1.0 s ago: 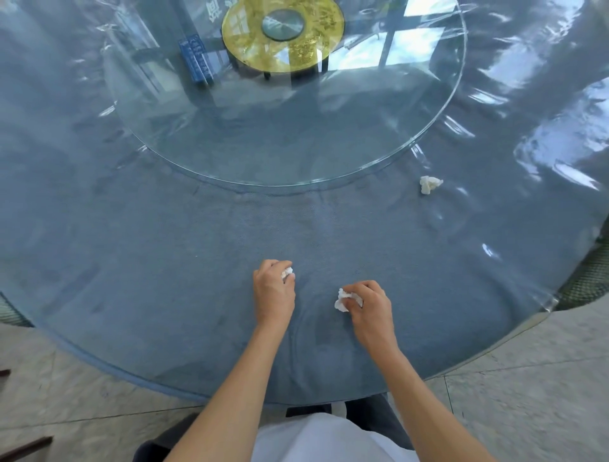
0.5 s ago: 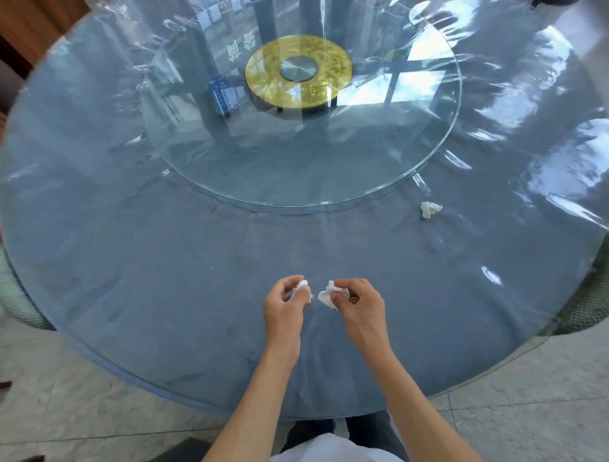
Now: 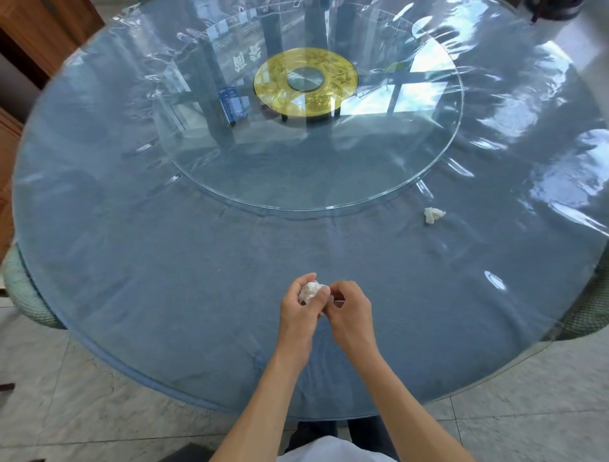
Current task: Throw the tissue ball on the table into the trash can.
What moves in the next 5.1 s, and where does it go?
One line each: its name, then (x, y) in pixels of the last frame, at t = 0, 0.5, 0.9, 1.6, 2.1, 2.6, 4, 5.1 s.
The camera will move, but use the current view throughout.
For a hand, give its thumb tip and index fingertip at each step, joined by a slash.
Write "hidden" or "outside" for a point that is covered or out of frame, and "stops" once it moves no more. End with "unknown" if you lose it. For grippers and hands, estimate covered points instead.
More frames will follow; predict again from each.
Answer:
crumpled white tissue ball: (306, 292) (308, 293) (334, 281) (377, 234) (363, 239) (324, 279) outside outside
crumpled white tissue ball: (315, 291) (314, 291) (339, 280) (380, 231) (365, 237) (326, 275) outside outside
crumpled white tissue ball: (433, 215) (433, 215) (433, 215) (439, 209) (426, 215) (376, 236) outside outside
left hand: (328, 288)/(319, 276) (320, 290)/(316, 278) (343, 280)/(341, 267) (383, 232)/(379, 221) (370, 238)/(364, 232) (331, 275)/(324, 266) outside outside
right hand: (322, 298)/(325, 300) (326, 301)/(325, 293) (378, 275)/(388, 258) (438, 211)/(442, 195) (435, 222)/(426, 217) (382, 239)/(380, 239) outside outside

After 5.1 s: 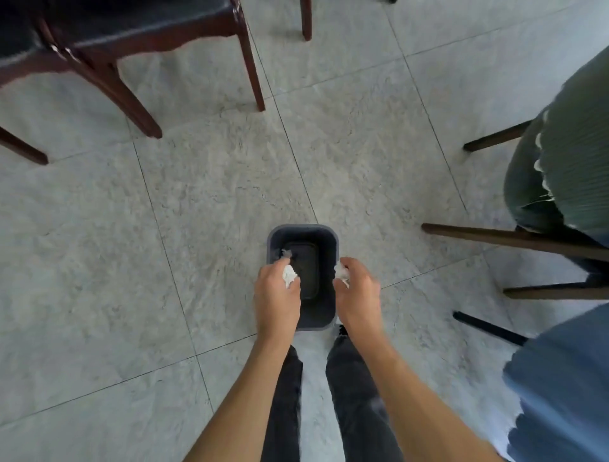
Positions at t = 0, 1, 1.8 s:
crumpled white tissue ball: (341, 272) (310, 284) (307, 284)
left hand: (296, 277)/(287, 257) (291, 284)/(289, 277) (296, 287)/(293, 279)
right hand: (343, 281)/(341, 258) (313, 289)/(309, 285) (309, 286)/(310, 280)

